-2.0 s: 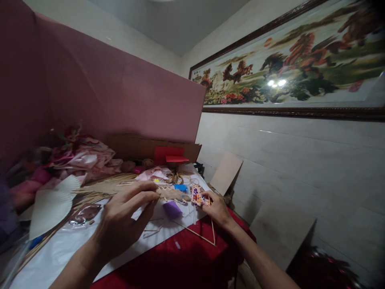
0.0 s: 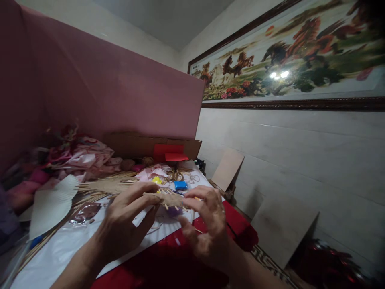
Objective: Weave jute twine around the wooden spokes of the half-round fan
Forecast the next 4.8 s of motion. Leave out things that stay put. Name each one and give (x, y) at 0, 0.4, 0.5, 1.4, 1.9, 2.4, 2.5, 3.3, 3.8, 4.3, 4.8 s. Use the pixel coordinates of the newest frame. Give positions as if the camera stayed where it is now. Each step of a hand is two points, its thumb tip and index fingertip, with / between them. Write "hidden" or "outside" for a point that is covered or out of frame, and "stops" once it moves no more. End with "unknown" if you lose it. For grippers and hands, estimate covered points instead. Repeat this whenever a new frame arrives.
half-round jute fan with wooden spokes: (160, 196) (161, 196) (161, 196) (161, 196) (161, 195) (131, 207) (130, 210) (136, 219) (136, 220) (135, 221) (134, 223)
left hand: (151, 205)/(162, 203) (153, 206)/(161, 202) (153, 207)/(161, 202) (151, 205)/(160, 203) (153, 203)/(163, 201) (136, 258)/(140, 247) (147, 247)/(150, 248) (158, 254)/(155, 256) (158, 254)/(152, 256) (164, 259)/(146, 250) (161, 264)/(144, 254)
right hand: (185, 214)/(182, 201) (167, 208)/(164, 207) (167, 207)/(164, 208) (166, 209)/(162, 207) (167, 208)/(164, 208) (161, 246)/(154, 240) (159, 255)/(153, 250) (161, 256)/(165, 258) (168, 251)/(166, 257) (163, 257)/(164, 263) (159, 263)/(159, 266)

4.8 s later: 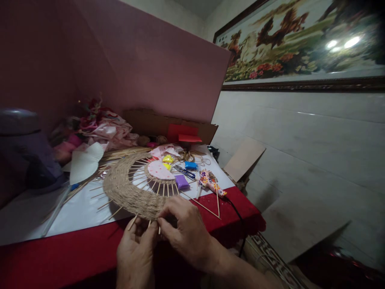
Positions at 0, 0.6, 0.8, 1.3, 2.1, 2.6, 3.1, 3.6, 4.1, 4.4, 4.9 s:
left hand: (164, 220)/(150, 210) (164, 222)/(152, 214) (162, 221)/(149, 215) (161, 222)/(148, 215) (160, 225)/(149, 216) (160, 228)/(150, 216) (161, 223)/(149, 216) (162, 223)/(151, 216) (161, 224)/(150, 215) (160, 225)/(147, 214) (158, 227)/(145, 214)
right hand: (163, 219)/(162, 221) (162, 221)/(161, 223) (162, 221)/(161, 223) (160, 223)/(160, 225) (160, 228)/(158, 227) (157, 226)/(160, 224) (162, 222)/(162, 227) (161, 222)/(162, 227) (158, 226)/(161, 228) stops

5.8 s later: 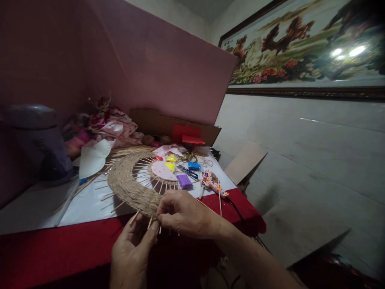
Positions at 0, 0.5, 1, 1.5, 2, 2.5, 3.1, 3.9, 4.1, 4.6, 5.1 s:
left hand: (164, 223)/(151, 210) (163, 222)/(150, 211) (163, 223)/(148, 211) (162, 224)/(148, 211) (160, 224)/(146, 210) (159, 224)/(146, 209) (152, 222)/(140, 210) (150, 225)/(140, 213) (151, 225)/(140, 213) (151, 225)/(138, 218) (151, 226)/(143, 223)
right hand: (164, 219)/(161, 223) (162, 219)/(162, 221) (169, 218)/(162, 220) (164, 221)/(161, 225) (167, 221)/(161, 223) (166, 223)/(159, 225) (164, 231)/(163, 229) (153, 224)/(156, 225) (153, 222)/(154, 225) (152, 216)/(155, 222) (149, 217)/(153, 223)

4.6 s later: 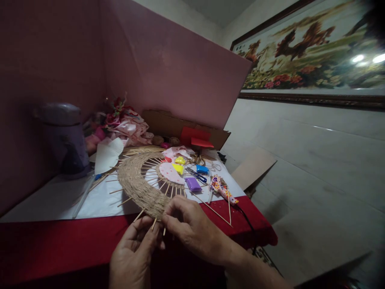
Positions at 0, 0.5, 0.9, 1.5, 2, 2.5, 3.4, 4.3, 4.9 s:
left hand: (166, 225)/(151, 217) (165, 227)/(156, 222) (166, 226)/(156, 223) (166, 230)/(157, 223) (166, 225)/(157, 223) (171, 230)/(157, 224) (165, 228)/(156, 220) (164, 223)/(156, 220) (164, 218)/(150, 215)
right hand: (165, 217)/(168, 223) (163, 217)/(167, 224) (162, 220)/(166, 225) (166, 221)/(164, 221) (163, 220)/(160, 220) (167, 245)/(161, 233) (164, 234)/(163, 228) (170, 227)/(163, 222) (168, 234)/(173, 221)

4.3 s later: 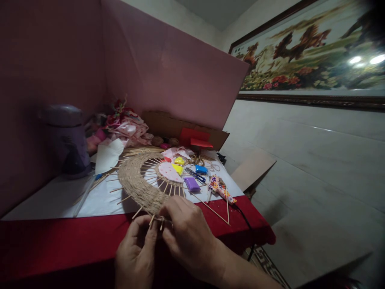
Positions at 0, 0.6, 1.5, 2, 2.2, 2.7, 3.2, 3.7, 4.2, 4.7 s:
left hand: (162, 221)/(155, 218) (162, 216)/(149, 213) (162, 216)/(152, 216) (158, 227)/(149, 214) (157, 225)/(148, 214) (159, 223)/(148, 213) (160, 223)/(153, 218) (161, 223)/(154, 218) (157, 219)/(148, 216) (144, 218)/(139, 207)
right hand: (169, 225)/(162, 219) (167, 231)/(171, 218) (174, 235)/(168, 227) (172, 236)/(165, 223) (170, 232)/(162, 218) (162, 233)/(158, 217) (167, 233)/(159, 223) (169, 233)/(158, 222) (167, 233)/(157, 225) (172, 236)/(161, 222)

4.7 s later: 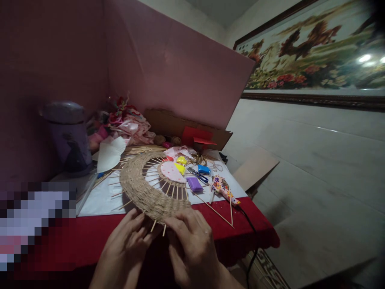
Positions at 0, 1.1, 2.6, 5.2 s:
half-round jute fan with wooden spokes: (156, 185) (155, 185) (142, 188) (211, 173)
left hand: (147, 219)/(142, 207) (146, 195)/(147, 189) (84, 230)/(117, 198) (152, 142)/(154, 145)
right hand: (175, 239)/(164, 224) (204, 209)/(199, 212) (174, 166)/(168, 163) (216, 160)/(212, 161)

